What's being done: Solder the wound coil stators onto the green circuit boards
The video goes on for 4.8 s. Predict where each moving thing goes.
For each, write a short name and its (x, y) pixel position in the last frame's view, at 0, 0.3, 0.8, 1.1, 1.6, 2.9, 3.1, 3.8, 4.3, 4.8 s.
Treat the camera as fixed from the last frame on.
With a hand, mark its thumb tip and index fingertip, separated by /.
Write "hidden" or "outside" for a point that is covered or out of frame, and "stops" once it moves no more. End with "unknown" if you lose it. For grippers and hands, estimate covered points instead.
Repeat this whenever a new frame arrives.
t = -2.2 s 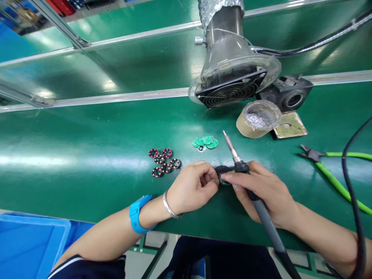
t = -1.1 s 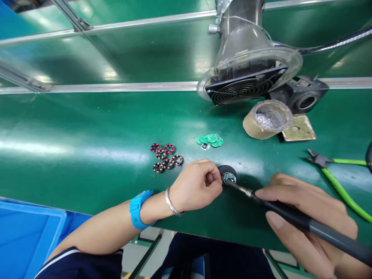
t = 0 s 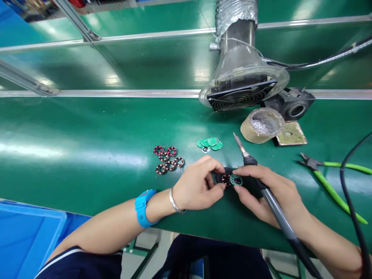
soldering iron: (270, 198) (270, 198) (255, 196) (261, 192) (260, 192) (259, 191) (258, 193) (248, 193) stops
green circuit board with coil stator: (232, 180) (233, 180) (227, 182) (230, 181) (227, 211) (225, 207) stops
wound coil stator: (180, 162) (180, 162) (180, 162) (180, 162) (180, 162) (228, 177) (226, 176) stops
left hand: (223, 187)/(224, 177) (224, 182)/(226, 182) (220, 183)/(228, 182) (229, 188)/(228, 185) (222, 216)/(226, 207) (224, 181)/(227, 185) (215, 176)/(218, 183) (214, 171)/(220, 173) (218, 178)/(226, 178) (205, 154)/(208, 149)
right hand: (239, 186)/(237, 173) (239, 186)/(239, 173) (232, 185)/(228, 174) (240, 186)/(234, 171) (241, 181)/(233, 174) (245, 179)/(237, 170) (241, 182)/(235, 171) (232, 181)/(227, 174) stops

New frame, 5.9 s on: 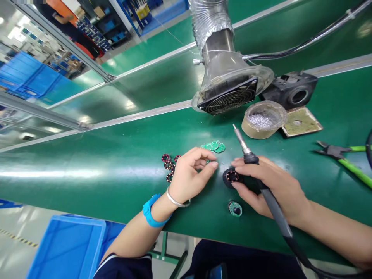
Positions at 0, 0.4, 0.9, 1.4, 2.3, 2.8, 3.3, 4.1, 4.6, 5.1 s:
soldering iron: (265, 190) (266, 196) (260, 189) (261, 195) (260, 197) (260, 192) (286, 203) (286, 205) (277, 192) (259, 190)
round green circuit board: (209, 162) (230, 171) (232, 176) stops
left hand: (216, 164)/(214, 160) (233, 175)/(225, 175) (224, 176)/(227, 178) (227, 179)/(227, 178) (224, 176)/(226, 177) (223, 177)/(226, 180) (223, 177)/(226, 179) (224, 177)/(226, 177) (224, 178)/(226, 177) (227, 180)/(227, 181)
right hand: (237, 183)/(235, 172) (241, 186)/(237, 183) (241, 183)/(230, 173) (241, 182)/(232, 179) (242, 184)/(230, 180) (239, 179)/(230, 172) (265, 191)/(249, 172) (266, 194)/(257, 189) (254, 179)/(243, 165) (240, 176)/(228, 170)

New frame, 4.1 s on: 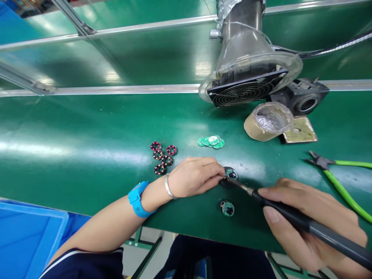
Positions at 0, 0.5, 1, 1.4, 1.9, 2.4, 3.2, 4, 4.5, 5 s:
soldering iron: (296, 217) (285, 201) (261, 196) (259, 203) (295, 211) (302, 215) (306, 212) (264, 192) (265, 196) (283, 203)
left hand: (222, 177)/(222, 176) (222, 177)/(222, 177) (224, 179)/(224, 180) (222, 178)/(221, 179) (219, 177)/(220, 180) (220, 177)/(221, 179) (219, 177)/(220, 180) (232, 187)/(232, 172) (227, 180)/(225, 181) (220, 181)/(221, 183)
right hand: (271, 202)/(265, 196) (257, 183)/(252, 168) (240, 177)/(231, 171) (240, 183)/(229, 177) (263, 193)/(252, 175) (273, 200)/(264, 193) (284, 202)/(274, 191) (239, 177)/(236, 168) (239, 179)/(233, 173) (254, 183)/(248, 167)

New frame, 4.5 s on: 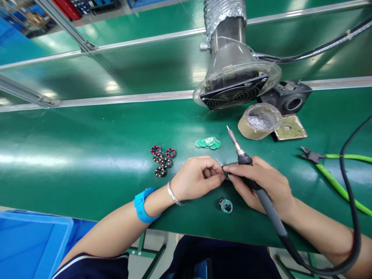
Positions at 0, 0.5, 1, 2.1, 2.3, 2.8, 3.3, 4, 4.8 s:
soldering iron: (259, 190) (273, 193) (290, 201) (308, 182) (296, 178) (261, 188) (259, 187) (255, 186) (254, 191)
wound coil stator: (222, 173) (223, 174) (223, 174) (223, 173) (223, 173) (224, 172) (224, 174) (221, 186) (218, 201)
round green circuit board: (226, 175) (228, 173) (228, 172) (228, 173) (228, 174) (234, 173) (231, 173) (230, 172) (227, 201)
left hand: (224, 178)/(223, 179) (218, 179)/(219, 181) (219, 178)/(219, 180) (218, 179)/(219, 180) (218, 179)/(219, 180) (221, 179)/(222, 170) (224, 177)/(223, 173) (226, 180)/(226, 179) (218, 205)/(221, 201)
right hand: (235, 176)/(228, 170) (248, 179)/(239, 163) (269, 195)/(258, 187) (281, 170)/(279, 155) (269, 158)/(267, 143) (236, 179)/(235, 166) (235, 181)/(237, 171) (233, 180)/(231, 169) (243, 181)/(234, 173)

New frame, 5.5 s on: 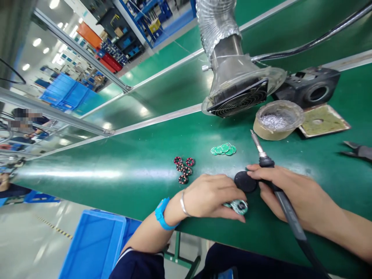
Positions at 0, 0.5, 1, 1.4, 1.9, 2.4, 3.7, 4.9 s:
soldering iron: (279, 194) (293, 187) (302, 198) (286, 199) (291, 199) (278, 202) (280, 197) (267, 195)
green circuit board with coil stator: (241, 207) (186, 93) (165, 110) stops
round green circuit board: (235, 205) (183, 93) (162, 111) stops
wound coil stator: (189, 162) (189, 162) (189, 162) (193, 164) (197, 167) (201, 170) (246, 181) (248, 183)
left hand: (250, 226)/(245, 202) (192, 98)/(188, 96) (198, 177)/(189, 152) (220, 172)/(215, 142) (219, 148)/(226, 144) (203, 177)/(206, 167) (253, 193)/(250, 177) (230, 177)/(242, 179)
right hand: (263, 185)/(253, 177) (276, 180)/(264, 177) (275, 189)/(263, 183) (262, 186)/(253, 179) (268, 184)/(260, 179) (258, 188)/(251, 183) (268, 186)/(254, 179) (253, 184)/(242, 179)

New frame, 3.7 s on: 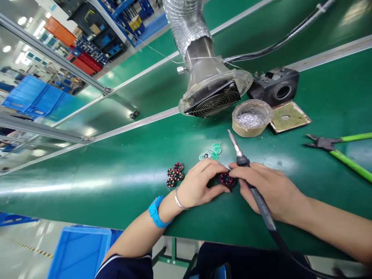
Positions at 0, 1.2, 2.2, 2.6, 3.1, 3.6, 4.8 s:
soldering iron: (255, 191) (244, 191) (252, 190) (254, 194) (252, 186) (248, 186) (251, 192)
round green circuit board: (205, 157) (205, 157) (206, 156) (223, 175) (228, 176) (227, 178) (227, 181)
left hand: (232, 190)/(230, 174) (212, 176)/(222, 177) (209, 160)/(206, 152) (221, 173)/(213, 176) (217, 178)/(217, 178) (217, 179)/(218, 179) (218, 180)/(220, 182)
right hand: (245, 182)/(232, 177) (232, 181)/(222, 177) (243, 183)/(229, 174) (228, 186)/(224, 183) (236, 181)/(224, 172) (234, 183)/(223, 175) (236, 185)/(224, 181)

